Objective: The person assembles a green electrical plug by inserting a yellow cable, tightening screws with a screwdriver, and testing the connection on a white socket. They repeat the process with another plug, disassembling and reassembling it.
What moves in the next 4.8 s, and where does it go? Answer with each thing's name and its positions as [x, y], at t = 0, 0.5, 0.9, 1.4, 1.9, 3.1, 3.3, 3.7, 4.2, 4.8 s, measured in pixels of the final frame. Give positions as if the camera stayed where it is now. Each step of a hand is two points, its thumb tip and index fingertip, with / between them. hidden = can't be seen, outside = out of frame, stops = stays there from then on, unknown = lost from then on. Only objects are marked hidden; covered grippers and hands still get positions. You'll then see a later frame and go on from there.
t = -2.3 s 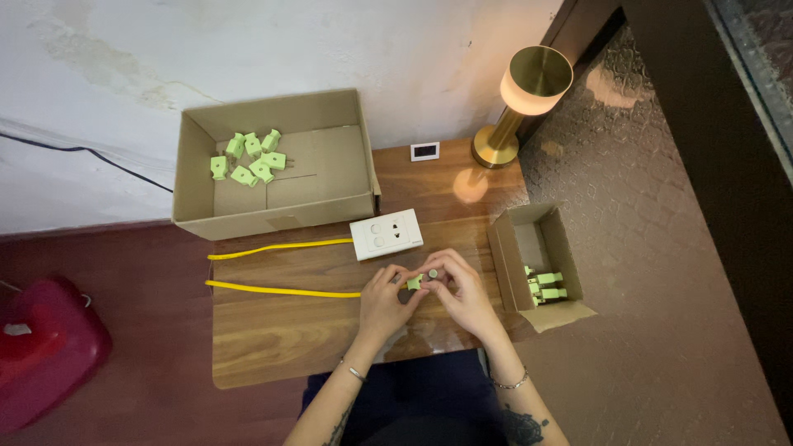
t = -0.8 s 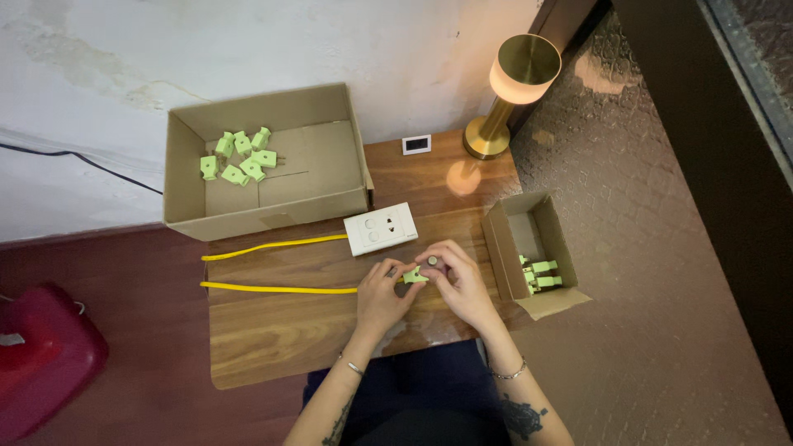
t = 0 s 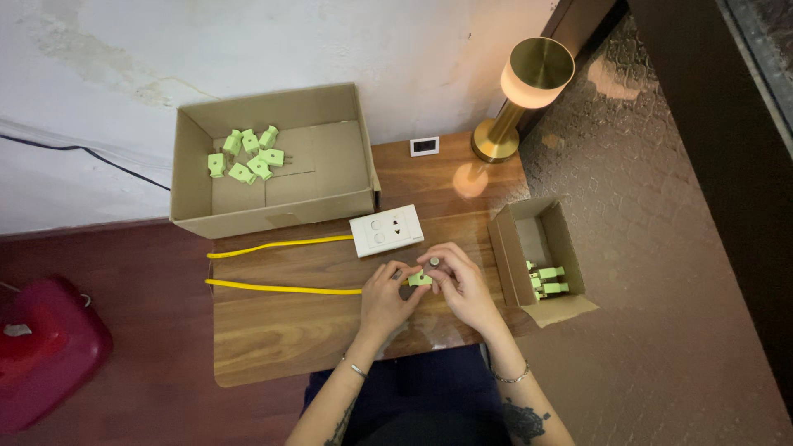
clear-handled tester screwdriver: [432, 264] [431, 268] [458, 261] [455, 245] stops
left hand: [426, 288]/[419, 272] [426, 288]/[418, 274] [426, 288]/[419, 271] [426, 288]/[419, 272] [426, 288]/[418, 272] [422, 303]/[419, 283] [420, 301]/[419, 280] [408, 302]/[404, 284] [399, 300]/[402, 296] [399, 298]/[402, 296]
right hand: [429, 269]/[421, 262] [421, 276]/[424, 263] [449, 261]/[454, 251] [459, 264]/[456, 261] [456, 269]/[453, 262] [431, 290]/[427, 281] [425, 294]/[424, 281] stops

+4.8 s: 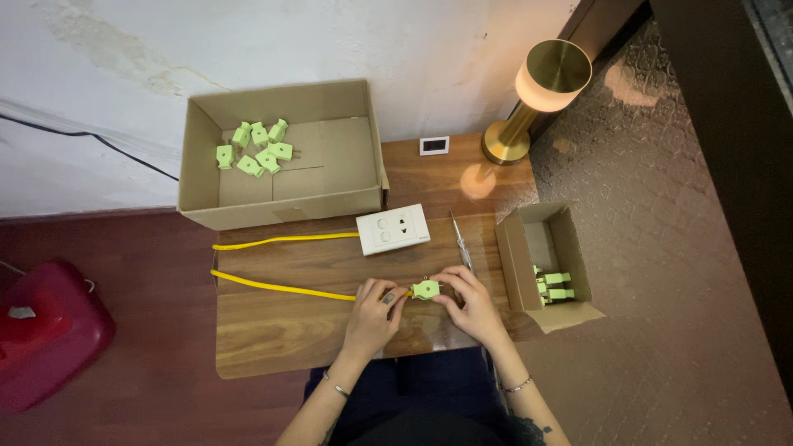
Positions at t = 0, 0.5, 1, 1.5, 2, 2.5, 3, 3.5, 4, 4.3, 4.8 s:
green plug cover shell: [426, 289] [435, 266] [433, 270] [432, 273] [437, 262] stops
right hand: [433, 298]/[432, 281] [441, 274]/[441, 256] [444, 276]/[433, 268] [443, 278]/[433, 272] [447, 273]/[441, 267] [446, 279]/[440, 274] [445, 287]/[442, 285] [450, 283]/[447, 281] [452, 281]/[450, 279] [453, 280]/[451, 278] [441, 300]/[441, 292]

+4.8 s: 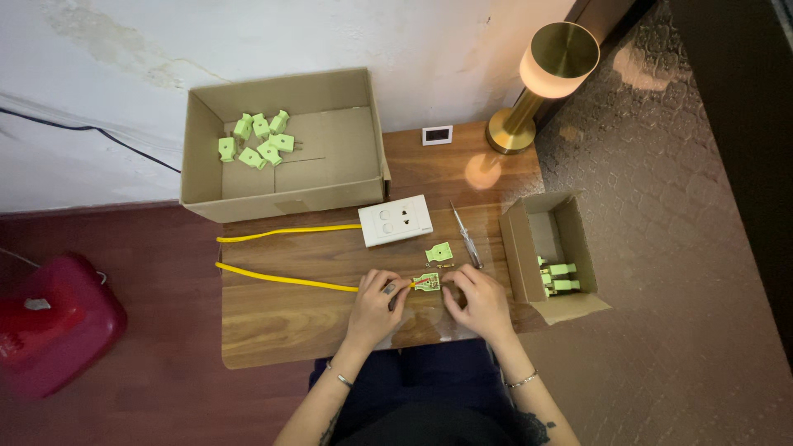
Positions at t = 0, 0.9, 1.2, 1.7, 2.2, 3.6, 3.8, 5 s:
metal plug prong: [442, 285] [443, 271] [444, 269] hidden hidden hidden [442, 269] [442, 283]
left hand: [408, 289]/[409, 286] [408, 288]/[410, 285] [407, 289]/[409, 285] [409, 290]/[410, 286] [400, 258]/[402, 258] [430, 294]/[422, 275] stops

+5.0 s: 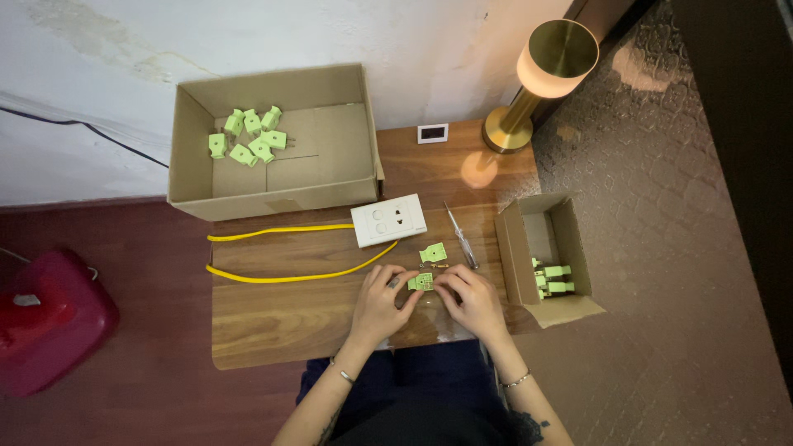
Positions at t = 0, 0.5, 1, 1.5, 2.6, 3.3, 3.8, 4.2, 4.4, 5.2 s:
green plug cover shell: [434, 253] [434, 253] [434, 253] [434, 253] [430, 252] [435, 252] [434, 253] [428, 275] [424, 280] [420, 283]
right hand: [437, 289]/[435, 284] [436, 285]/[435, 280] [448, 272]/[446, 270] [440, 278]/[438, 277] [443, 266]/[431, 252] [445, 262]/[440, 245] [439, 264]/[441, 246] [436, 285]/[432, 266] [432, 289]/[427, 271] [429, 291]/[425, 274]

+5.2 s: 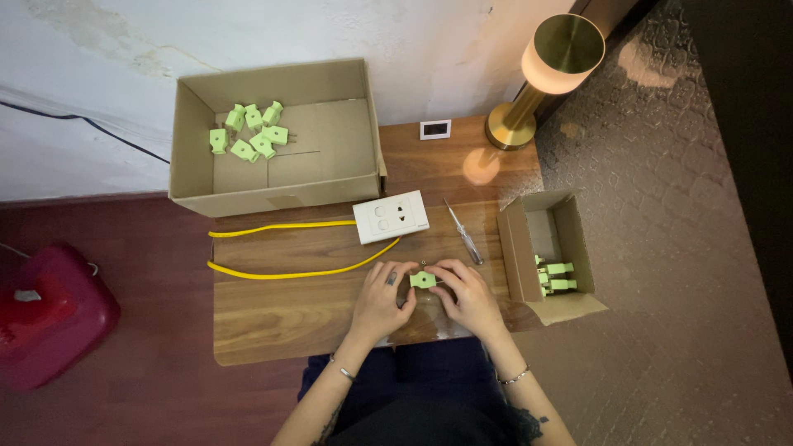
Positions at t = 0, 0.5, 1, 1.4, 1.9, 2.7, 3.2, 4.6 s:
left hand: [410, 292]/[417, 267] [420, 287]/[413, 278] [421, 289]/[418, 280] [417, 293]/[422, 270] [420, 289]/[421, 265] [407, 275]/[404, 272] [405, 274]/[402, 271] [423, 291]/[422, 281]

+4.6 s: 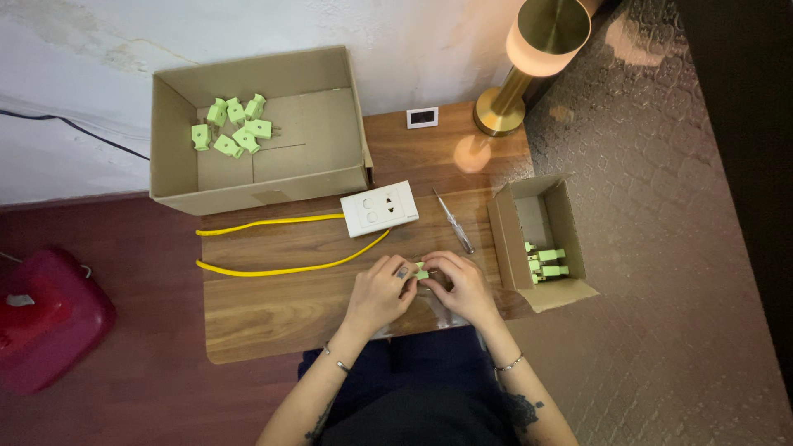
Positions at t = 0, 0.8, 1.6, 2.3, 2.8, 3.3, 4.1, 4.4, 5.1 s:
green plug base shell: [419, 271] [416, 270] [416, 271] [416, 275] [401, 253] stops
green plug cover shell: [419, 274] [417, 274] [416, 273] [417, 274] [402, 252] stops
left hand: [414, 283]/[413, 273] [414, 284]/[414, 273] [411, 284]/[413, 270] [410, 287]/[413, 273] [404, 263]/[401, 254] [406, 265]/[403, 256] [409, 270]/[408, 258] [408, 269]/[405, 257] [405, 264]/[403, 257]
right hand: [423, 280]/[422, 268] [424, 280]/[422, 268] [423, 279]/[422, 268] [423, 280]/[425, 257] [421, 260]/[418, 255] [421, 259]/[422, 258] [412, 265]/[419, 262] [426, 251]/[433, 247] [458, 252]/[464, 247]

